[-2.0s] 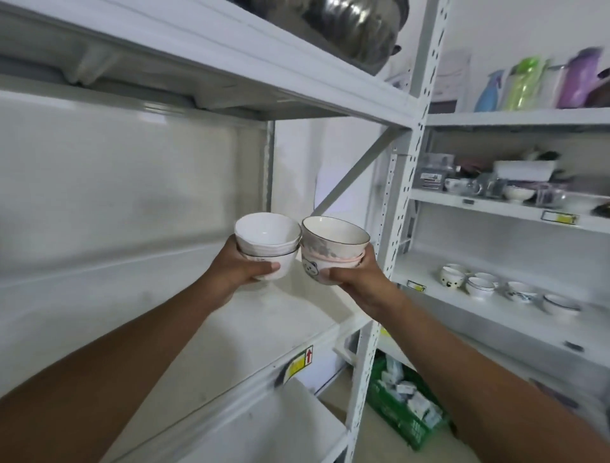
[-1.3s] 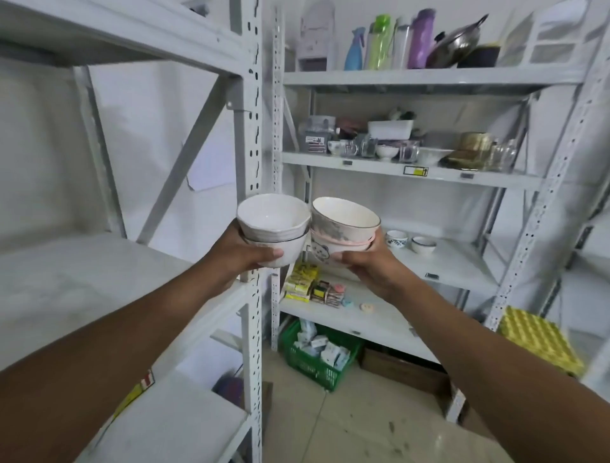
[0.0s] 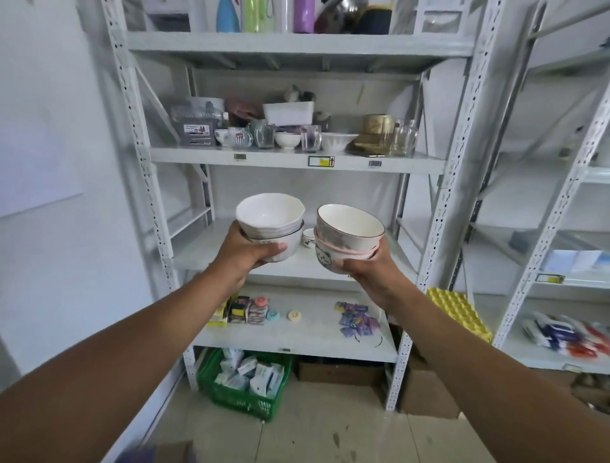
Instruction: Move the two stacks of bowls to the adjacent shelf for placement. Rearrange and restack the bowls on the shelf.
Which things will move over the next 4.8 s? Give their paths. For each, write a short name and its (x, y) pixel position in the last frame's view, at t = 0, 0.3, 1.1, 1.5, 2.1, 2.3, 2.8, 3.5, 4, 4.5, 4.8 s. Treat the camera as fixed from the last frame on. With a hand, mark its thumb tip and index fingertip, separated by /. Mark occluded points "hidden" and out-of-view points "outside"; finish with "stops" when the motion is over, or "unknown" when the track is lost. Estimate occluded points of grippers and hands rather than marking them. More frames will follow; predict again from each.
stack of white bowls with faceted top bowl: (271, 224) (268, 213) (282, 208) (301, 207) (307, 226) (309, 234) (312, 243) (311, 243) (312, 243) stops
stack of pink patterned bowls: (348, 237) (337, 223) (338, 212) (347, 213) (342, 225) (339, 229) (336, 232) (339, 244) stops
left hand: (286, 250)/(269, 219) (281, 230)/(268, 211) (294, 220)/(277, 211) (312, 219)/(294, 208) (316, 235)/(302, 226) (316, 244)/(303, 233) (317, 253)/(305, 243) (314, 254)/(306, 243) (304, 241)/(305, 244) (306, 244)/(303, 246) (306, 247)/(304, 247)
right hand: (334, 271)/(349, 230) (320, 250)/(340, 219) (320, 229)/(343, 210) (334, 227)/(349, 211) (331, 237)/(341, 223) (329, 241)/(339, 228) (329, 243)/(336, 230) (335, 258)/(344, 244) (333, 258)/(345, 249) (343, 244)/(347, 246) (344, 253)/(343, 252)

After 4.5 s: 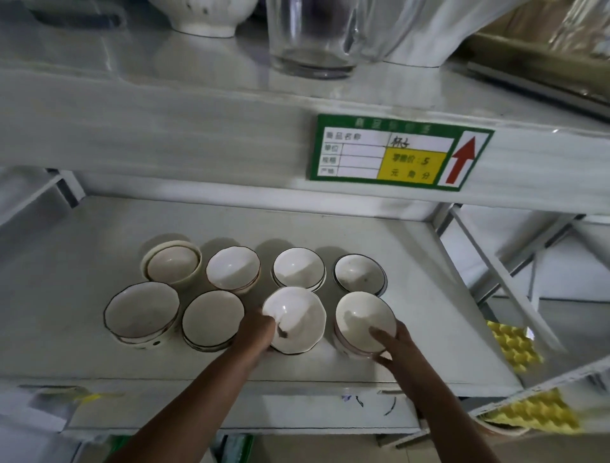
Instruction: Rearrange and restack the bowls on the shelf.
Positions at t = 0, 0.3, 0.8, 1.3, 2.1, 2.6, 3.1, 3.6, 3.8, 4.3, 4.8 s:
stack of white bowls with faceted top bowl: (295, 321) (297, 322) (295, 322) (294, 323) (293, 324) (295, 323) (295, 323) (296, 326) (296, 327) (299, 317) (301, 254)
stack of pink patterned bowls: (365, 325) (364, 325) (375, 294) (366, 261) (364, 266) stops
left hand: (279, 320)/(273, 312) (279, 325)/(275, 313) (275, 329)/(274, 316) (273, 328)/(272, 315) (269, 336)/(269, 319) (273, 332)/(272, 319) (272, 329)/(276, 309) (274, 310)/(279, 317) (273, 319)/(281, 314) (269, 307)/(277, 298) (279, 237)/(278, 234)
right hand: (371, 329)/(375, 318) (370, 347)/(368, 344) (383, 323)/(384, 314) (375, 278)/(373, 271) (374, 282)/(384, 274) (377, 283)/(380, 276) (350, 295)/(356, 315) (324, 323)/(313, 328) (321, 326)/(317, 333) (324, 317)/(315, 321) (321, 254)/(320, 262)

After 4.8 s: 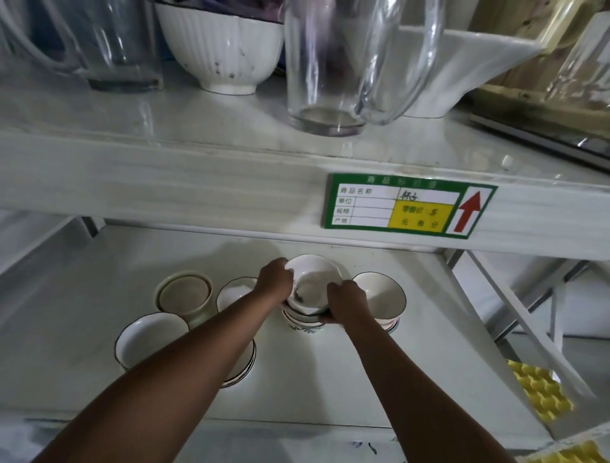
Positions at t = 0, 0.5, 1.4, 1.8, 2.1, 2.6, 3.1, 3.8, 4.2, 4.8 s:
stack of black-rimmed white bowls: (242, 363) (242, 363) (242, 363) (242, 363) (242, 363) (205, 360) (228, 320) (225, 282) (231, 284) (234, 285)
left hand: (289, 268)/(288, 265) (288, 275)/(287, 279) (291, 277)/(287, 284) (275, 272)/(269, 274) (230, 306)/(221, 307) (215, 336)/(226, 329) (220, 307)/(229, 309) (218, 282)/(221, 287) (223, 279)/(224, 285) (225, 277)/(224, 286)
right hand: (331, 287)/(330, 295) (325, 302)/(325, 306) (337, 298)/(334, 306) (326, 285)/(332, 282) (259, 332)/(267, 345) (247, 363)/(243, 366) (264, 325)/(259, 334) (251, 300)/(247, 307) (256, 304)/(253, 307) (257, 301)/(253, 307)

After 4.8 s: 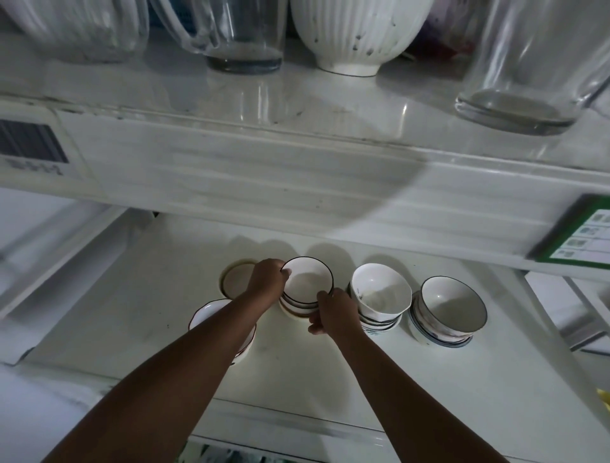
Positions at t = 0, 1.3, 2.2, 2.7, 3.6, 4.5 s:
stack of black-rimmed white bowls: (307, 283) (318, 296) stops
cream bowl stack with brown-rimmed inner bowl: (237, 279) (242, 284) (339, 252) (407, 280) (406, 287) (406, 287)
white bowl with red rim: (212, 317) (257, 342) (331, 359) (358, 364) (362, 356) (338, 283)
cream bowl with black cartoon print: (241, 356) (242, 375) (324, 396) (360, 400) (365, 393) (340, 330)
left hand: (288, 269)/(284, 278) (224, 296)/(226, 296) (311, 248)/(315, 251) (369, 271)/(365, 278) (353, 276)/(345, 287) (315, 276)/(329, 283)
right hand: (321, 298)/(317, 304) (274, 356)/(273, 354) (355, 375)/(346, 374) (385, 380)/(373, 378) (391, 372)/(376, 367) (373, 297)/(360, 301)

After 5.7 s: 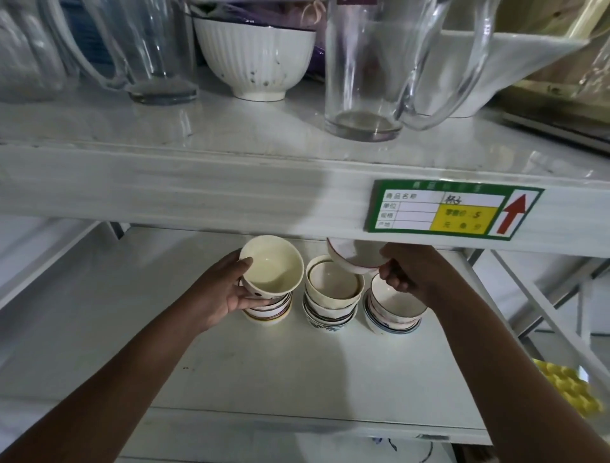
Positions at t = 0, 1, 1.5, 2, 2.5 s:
white bowl with red rim: (358, 254) (401, 289) stops
cream bowl with black cartoon print: (272, 266) (269, 272) (266, 273) (264, 278) (265, 279)
left hand: (252, 263)/(262, 257) (250, 257)/(253, 262) (251, 265)/(252, 265) (247, 274)/(247, 270) (247, 272)/(246, 271)
right hand: (385, 256)/(380, 263) (421, 304)/(414, 298) (419, 305)/(414, 294) (420, 303)/(416, 290) (422, 299)/(428, 284)

